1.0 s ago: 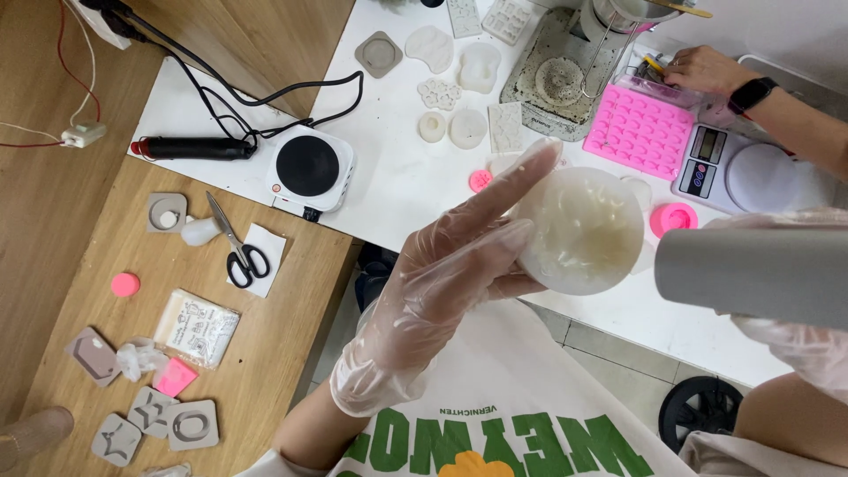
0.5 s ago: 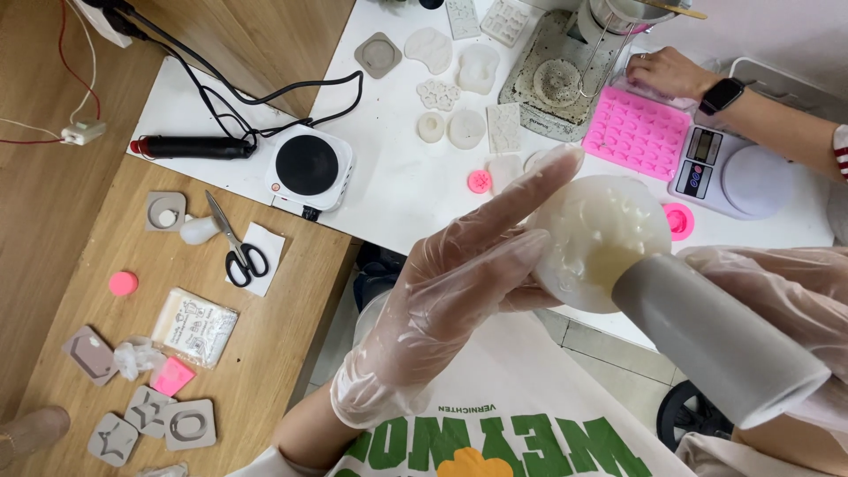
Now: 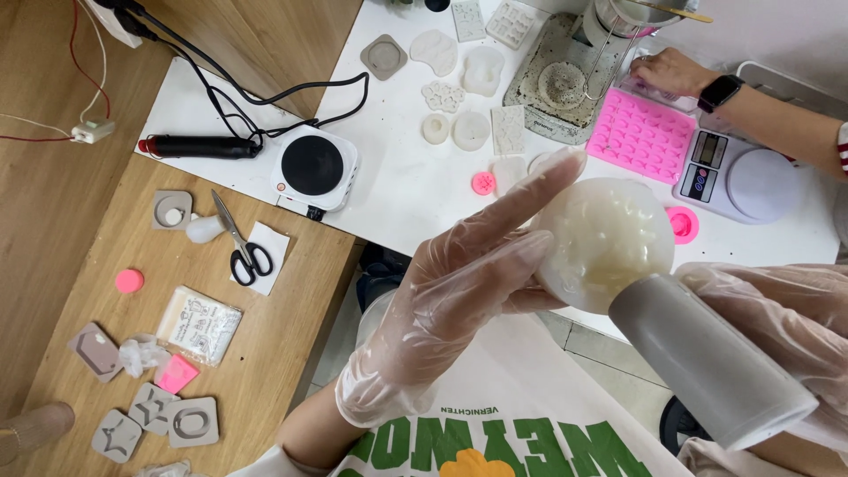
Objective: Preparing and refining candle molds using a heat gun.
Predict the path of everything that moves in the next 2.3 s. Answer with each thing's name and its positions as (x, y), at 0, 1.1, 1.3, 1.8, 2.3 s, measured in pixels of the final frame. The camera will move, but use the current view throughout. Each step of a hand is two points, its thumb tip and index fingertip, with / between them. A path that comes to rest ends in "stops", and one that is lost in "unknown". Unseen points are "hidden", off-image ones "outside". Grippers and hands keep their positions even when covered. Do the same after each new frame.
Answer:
round translucent silicone mold: (603, 244) (583, 246) (583, 245) (577, 245) (518, 220)
gray heat gun: (710, 360) (688, 305) (682, 298) (641, 292) (602, 265)
left hand: (546, 253)/(563, 169) (513, 242)/(553, 173) (515, 238)/(553, 172) (512, 246)/(552, 181) (474, 285)/(493, 167)
right hand: (635, 71)/(638, 78) (656, 76)/(645, 76) (671, 77)/(649, 66) (653, 91)/(648, 87) (606, 256)/(615, 207)

